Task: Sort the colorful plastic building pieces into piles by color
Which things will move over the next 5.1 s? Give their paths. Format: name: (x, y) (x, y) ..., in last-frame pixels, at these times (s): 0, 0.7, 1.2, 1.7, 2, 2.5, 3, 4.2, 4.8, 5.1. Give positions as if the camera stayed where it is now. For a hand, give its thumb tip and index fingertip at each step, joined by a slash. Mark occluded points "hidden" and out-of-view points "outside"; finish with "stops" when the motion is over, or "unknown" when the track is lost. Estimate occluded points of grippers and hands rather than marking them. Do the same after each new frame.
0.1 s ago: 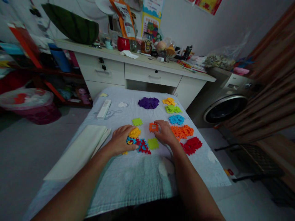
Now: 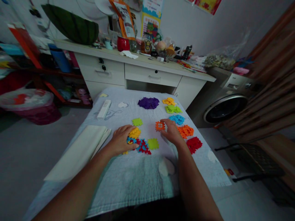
orange square frame piece: (160, 126) (177, 130) hidden hidden hidden hidden hidden hidden hidden hidden
lime green square piece: (137, 122) (137, 122) (137, 122) (137, 122) (137, 123) (137, 123) (140, 122) (141, 122) (144, 121) (150, 118)
left hand: (137, 145)/(136, 128) (137, 139)/(137, 129) stops
right hand: (162, 130)/(160, 122) (180, 130)/(176, 122) (146, 126)/(143, 121) (141, 129)/(138, 121) (141, 128)/(137, 120) (141, 128)/(136, 120) (141, 127)/(139, 120) (142, 127)/(141, 118) (145, 126)/(143, 117) (151, 122)/(149, 115)

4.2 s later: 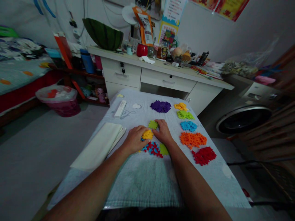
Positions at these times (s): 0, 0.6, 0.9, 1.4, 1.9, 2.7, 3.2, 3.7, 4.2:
lime green square piece: (153, 125) (156, 124) (162, 122) (185, 113) hidden hidden hidden hidden hidden
yellow plastic piece: (148, 134) (148, 133) (148, 133) (148, 133) (148, 131) (149, 128) (160, 118) (182, 104) (182, 105)
left hand: (149, 140)/(149, 131) (149, 140)/(149, 131) (149, 139)/(149, 131) (149, 138)/(149, 130) (147, 137)/(148, 127) (145, 136)/(148, 124) (145, 136)/(147, 127) (145, 135)/(147, 130) (145, 134)/(147, 130)
right hand: (154, 130)/(154, 121) (157, 129)/(156, 120) (163, 125)/(161, 118) (188, 113)/(188, 112) (168, 117)/(166, 115) (153, 132)/(149, 125) (163, 121)/(161, 117) (184, 106)/(185, 104) (184, 105)/(185, 104)

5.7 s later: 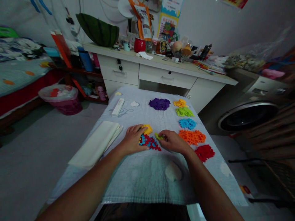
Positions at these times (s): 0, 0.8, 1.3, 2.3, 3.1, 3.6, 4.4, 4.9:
lime green square piece: (159, 136) (163, 131) (184, 109) hidden hidden hidden hidden hidden
yellow solid square piece: (147, 129) (147, 124) (147, 124) (147, 124) (152, 121) (158, 120) (181, 114) (191, 112)
bunch of mixed-color building pieces: (143, 138) (143, 133) stops
left hand: (146, 148)/(148, 129) (145, 137)/(145, 126) (145, 135)/(145, 127) (137, 135)/(142, 121) (140, 135)/(144, 124) (142, 135)/(144, 125) stops
right hand: (161, 141)/(158, 138) (163, 135)/(163, 127) (184, 112)/(184, 108) (152, 129)/(148, 120) (154, 118)/(152, 121) (160, 122)/(158, 116) unknown

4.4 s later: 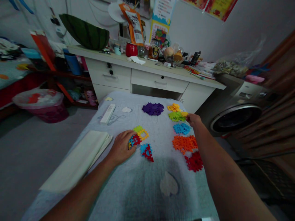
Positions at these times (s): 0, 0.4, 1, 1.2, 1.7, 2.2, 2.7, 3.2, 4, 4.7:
yellow solid square piece: (175, 119) (184, 117) (184, 115) (186, 110) (181, 108) hidden hidden hidden hidden hidden
red triangle piece: (148, 154) (148, 154) (148, 154) (148, 154) (148, 154) (148, 154) (148, 154) (149, 150) (158, 141) (194, 162)

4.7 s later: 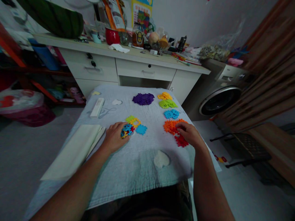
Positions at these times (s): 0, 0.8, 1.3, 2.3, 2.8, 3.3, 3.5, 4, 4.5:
red triangle piece: (181, 139) (178, 142) (177, 144) stops
blue solid square piece: (142, 130) (142, 130) (140, 129) (150, 127) (171, 112) hidden hidden hidden hidden
blue square frame piece: (128, 128) (127, 129) (127, 128) (127, 129) (127, 129) (127, 127) (128, 128) (137, 123) (140, 126)
left hand: (128, 135)/(128, 124) (127, 136)/(128, 124) (127, 135)/(128, 124) (127, 135)/(128, 125) (127, 135)/(128, 125) (127, 135)/(126, 122) (127, 135)/(126, 122) (126, 135)/(126, 122) (122, 137)/(125, 125)
right hand: (178, 129)/(175, 129) (166, 133)/(164, 130) (140, 134)/(139, 128) (150, 131)/(150, 122) (173, 114)/(173, 110) (139, 128)/(137, 120) (129, 136)/(126, 126) (140, 122)/(137, 119) (142, 132)/(138, 121)

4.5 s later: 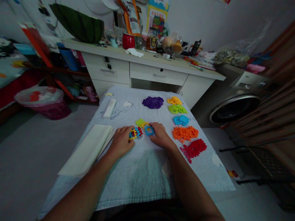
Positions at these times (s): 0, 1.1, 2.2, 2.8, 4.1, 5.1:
blue square frame piece: (149, 130) (184, 119) hidden hidden hidden hidden
yellow square frame piece: (133, 134) (137, 133) (139, 133) (151, 123) (176, 99) hidden
left hand: (131, 140)/(135, 128) (136, 138)/(137, 127) stops
right hand: (151, 136)/(148, 125) (183, 118)/(186, 117) (140, 139)/(138, 130) (153, 128)/(152, 121) (178, 100)/(178, 98) (149, 129)/(142, 121)

